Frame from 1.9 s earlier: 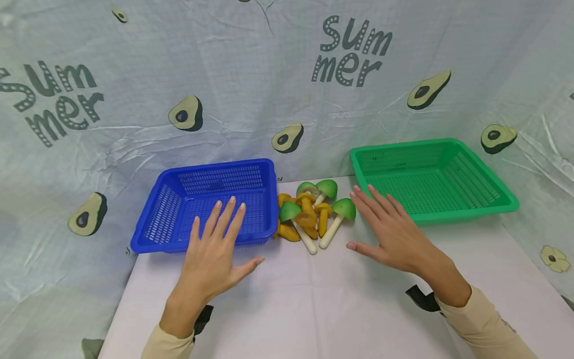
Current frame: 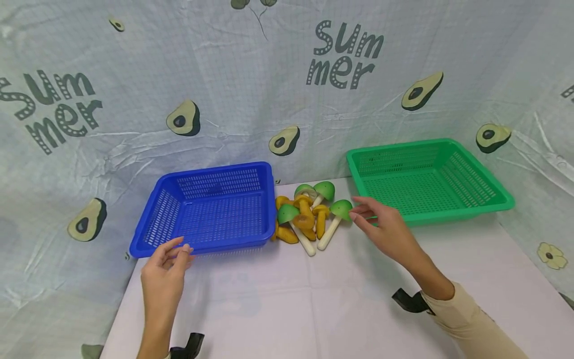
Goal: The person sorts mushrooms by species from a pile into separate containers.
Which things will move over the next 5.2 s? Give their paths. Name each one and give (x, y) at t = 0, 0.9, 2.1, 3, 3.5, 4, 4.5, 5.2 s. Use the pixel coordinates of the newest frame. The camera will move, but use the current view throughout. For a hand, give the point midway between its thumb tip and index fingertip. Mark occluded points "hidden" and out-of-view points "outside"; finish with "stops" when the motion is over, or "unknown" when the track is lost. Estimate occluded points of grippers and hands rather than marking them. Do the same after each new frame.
yellow toy mushroom: (306, 228) (306, 228) (298, 229) (300, 234) (306, 236) (307, 232) (303, 223) (290, 214)
left hand: (182, 242) (168, 250) (170, 247) stops
right hand: (347, 207) (330, 206) (296, 227) (300, 237) (303, 232) (306, 227) (301, 218) (289, 206)

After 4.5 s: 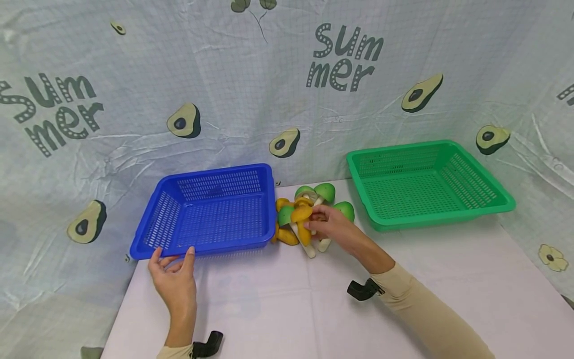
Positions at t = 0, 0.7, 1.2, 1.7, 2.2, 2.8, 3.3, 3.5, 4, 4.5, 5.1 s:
yellow toy mushroom: (303, 224) (291, 215) (284, 211) (272, 205) (263, 200) (252, 198) (247, 194) (245, 194) (230, 226) stops
right hand: (301, 220) (290, 207) (282, 201) (271, 194) (261, 191) (251, 188) (246, 185) (245, 184) (254, 175) (271, 180) (289, 187)

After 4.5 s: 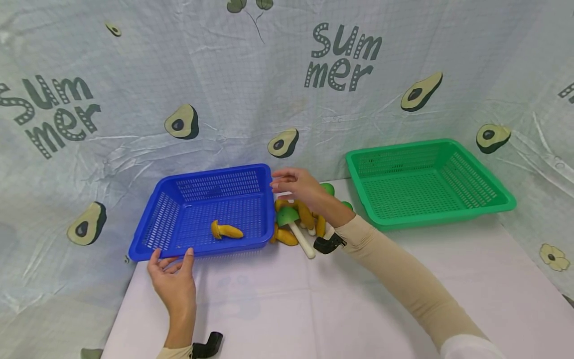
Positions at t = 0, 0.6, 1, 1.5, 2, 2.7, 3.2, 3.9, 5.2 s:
right hand: (270, 180) (288, 187) (295, 196) (298, 202) (301, 208) (300, 213) (296, 216) (296, 217) (304, 209)

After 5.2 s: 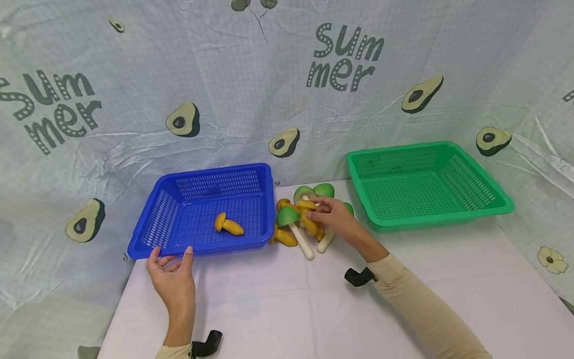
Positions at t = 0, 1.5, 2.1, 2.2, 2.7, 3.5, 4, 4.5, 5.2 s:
yellow toy mushroom: (308, 216) (285, 200) (267, 194) (265, 194) (252, 203) (248, 225) stops
right hand: (304, 208) (281, 192) (263, 187) (261, 188) (259, 189) (289, 190) (306, 197) (315, 203) (316, 206)

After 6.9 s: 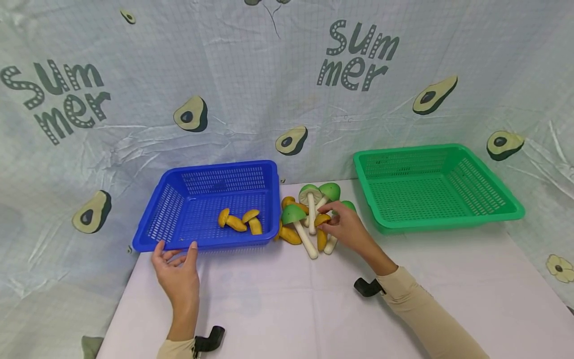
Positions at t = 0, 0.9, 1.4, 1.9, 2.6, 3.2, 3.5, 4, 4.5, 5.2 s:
yellow toy mushroom: (322, 231) (319, 222) (312, 214) (299, 204) (277, 199) (264, 198) (262, 214) stops
right hand: (316, 219) (319, 210) (312, 203) (300, 194) (278, 188) (266, 188) (270, 192) (280, 208) (279, 221) (279, 227)

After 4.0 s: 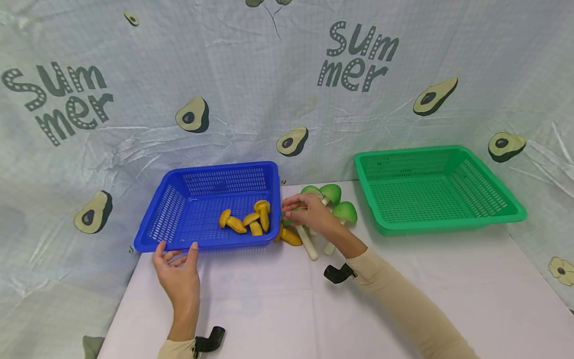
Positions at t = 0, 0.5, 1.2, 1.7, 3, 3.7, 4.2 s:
yellow toy mushroom: (289, 236) (289, 236) (289, 240) (287, 247) (282, 259) (285, 262) (293, 255)
right hand: (281, 209) (280, 222) (279, 228) (283, 230) (277, 247) (277, 251) (285, 243)

